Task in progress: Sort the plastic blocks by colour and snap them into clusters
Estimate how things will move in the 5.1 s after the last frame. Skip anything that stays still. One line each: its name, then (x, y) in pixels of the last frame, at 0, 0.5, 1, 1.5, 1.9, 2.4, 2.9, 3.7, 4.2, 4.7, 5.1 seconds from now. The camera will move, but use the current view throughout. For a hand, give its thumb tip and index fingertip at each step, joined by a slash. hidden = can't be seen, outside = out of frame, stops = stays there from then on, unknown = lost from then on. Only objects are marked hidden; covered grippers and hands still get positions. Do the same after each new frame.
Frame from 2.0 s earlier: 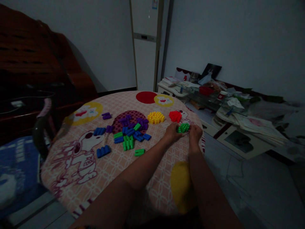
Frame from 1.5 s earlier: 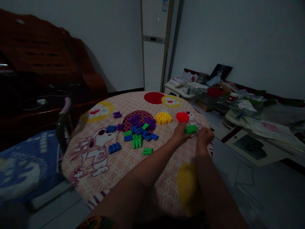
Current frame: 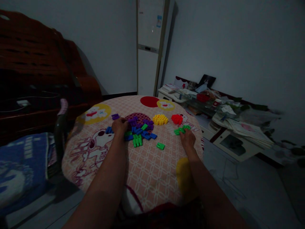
green block: (138, 142) (138, 142) (138, 142) (138, 142) (138, 142) (138, 142) (139, 146) (187, 138) (186, 135) (185, 132) hidden
green block: (129, 133) (129, 133) (129, 133) (129, 133) (129, 133) (131, 128) (133, 127) (133, 126) (133, 127) (137, 125) (141, 124)
left hand: (127, 122)/(126, 121) (126, 123)/(126, 121) (127, 123)/(127, 121) (125, 122)/(124, 120) (127, 129)/(127, 128) (132, 128)/(131, 127) (134, 126)/(132, 127) stops
right hand: (181, 132)/(183, 130) (186, 129)/(185, 129) (178, 133)/(179, 133) (183, 130)/(183, 130) (184, 131)/(183, 131) (169, 135)/(167, 134) (135, 154)/(135, 151) (189, 133)/(187, 137) unknown

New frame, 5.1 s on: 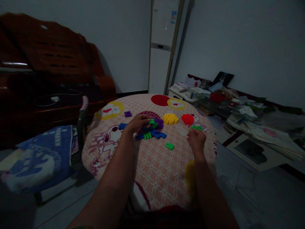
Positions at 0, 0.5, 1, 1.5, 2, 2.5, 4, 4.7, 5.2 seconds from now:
green block: (170, 146) (170, 146) (170, 146) (170, 146) (170, 146) (170, 146) (170, 146) (170, 148) (178, 145)
green block: (152, 122) (174, 134) (199, 133) hidden hidden hidden hidden hidden hidden
green block: (148, 135) (148, 135) (148, 135) (148, 135) (148, 135) (148, 135) (198, 134) hidden hidden
left hand: (152, 121)/(152, 121) (174, 132)/(175, 130) (177, 131)/(179, 129) (165, 122)/(166, 121) (149, 127)/(148, 129) (148, 136)/(150, 132) (172, 127)/(172, 126) (170, 146)/(172, 145) (180, 143)/(179, 141)
right hand: (190, 130)/(188, 132) (173, 136)/(172, 133) (198, 132)/(197, 134) (203, 133)/(201, 134) (206, 137)/(204, 134) (207, 136)/(204, 134) (198, 136)/(198, 138) (178, 144)/(177, 146) (176, 147)/(176, 143)

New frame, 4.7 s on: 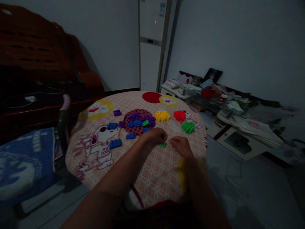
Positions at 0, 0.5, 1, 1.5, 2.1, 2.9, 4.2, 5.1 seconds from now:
green block: (163, 145) (170, 141) (196, 131) hidden hidden hidden hidden hidden
green block: (145, 123) (145, 123) (145, 123) (144, 124) (161, 119) (197, 129) hidden hidden
left hand: (162, 144)/(164, 142) (172, 140)/(171, 138) (171, 136)/(171, 134) (159, 125)/(161, 122) (161, 123)/(160, 119) (173, 130)/(175, 128) (160, 126)/(163, 124) (151, 123)/(149, 120)
right hand: (171, 140)/(170, 142) (169, 144)/(168, 140) (193, 133)/(194, 132) (195, 133)/(195, 129) (187, 135)/(187, 133) (201, 129)/(198, 131) (180, 136)/(178, 140) (180, 137)/(178, 141)

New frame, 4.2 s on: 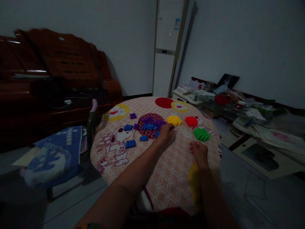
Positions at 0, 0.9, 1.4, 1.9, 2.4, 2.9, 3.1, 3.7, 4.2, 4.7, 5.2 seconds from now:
purple block: hidden hidden (164, 125) (179, 131) (183, 133) stops
purple block: hidden hidden hidden hidden hidden hidden (146, 118) (173, 128) (179, 131) stops
left hand: (171, 131)/(175, 128) (163, 127)/(160, 124) (163, 125)/(164, 125) (178, 131)/(178, 129) (176, 128)/(176, 126) (152, 122)/(154, 118) (146, 121)/(143, 118) (171, 125)/(173, 123) (179, 132)/(181, 128) (179, 136)/(182, 127) (145, 121)/(144, 118)

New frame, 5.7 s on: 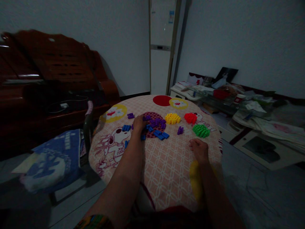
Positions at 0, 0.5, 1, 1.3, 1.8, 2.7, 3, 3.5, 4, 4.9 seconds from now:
purple block: (144, 119) (165, 120) (177, 129) (177, 129) (177, 130) hidden hidden hidden hidden hidden
purple block: (131, 116) (131, 116) (131, 116) (131, 116) (131, 116) (174, 127) (175, 127) (176, 127) hidden hidden
purple block: hidden hidden hidden hidden hidden hidden hidden hidden (160, 119) (172, 126)
left hand: (146, 122)/(146, 117) (164, 122)/(166, 117) (174, 134)/(178, 128) (176, 134)/(179, 127) (142, 113)/(138, 106) (172, 132)/(174, 127) (172, 131)/(176, 124) (174, 131)/(179, 125) (159, 118)/(161, 115) (171, 127)/(171, 127)

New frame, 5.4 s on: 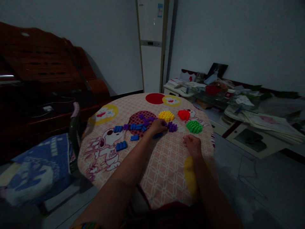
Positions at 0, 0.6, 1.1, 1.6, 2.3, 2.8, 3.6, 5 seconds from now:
purple block: hidden hidden (148, 121) (158, 124) (171, 127) hidden hidden hidden
left hand: (165, 128)/(166, 126) (166, 130)/(168, 125) (147, 124)/(148, 121) (159, 124)/(159, 124) (171, 130)/(171, 128) (158, 123)/(158, 120) (158, 120)/(158, 119) unknown

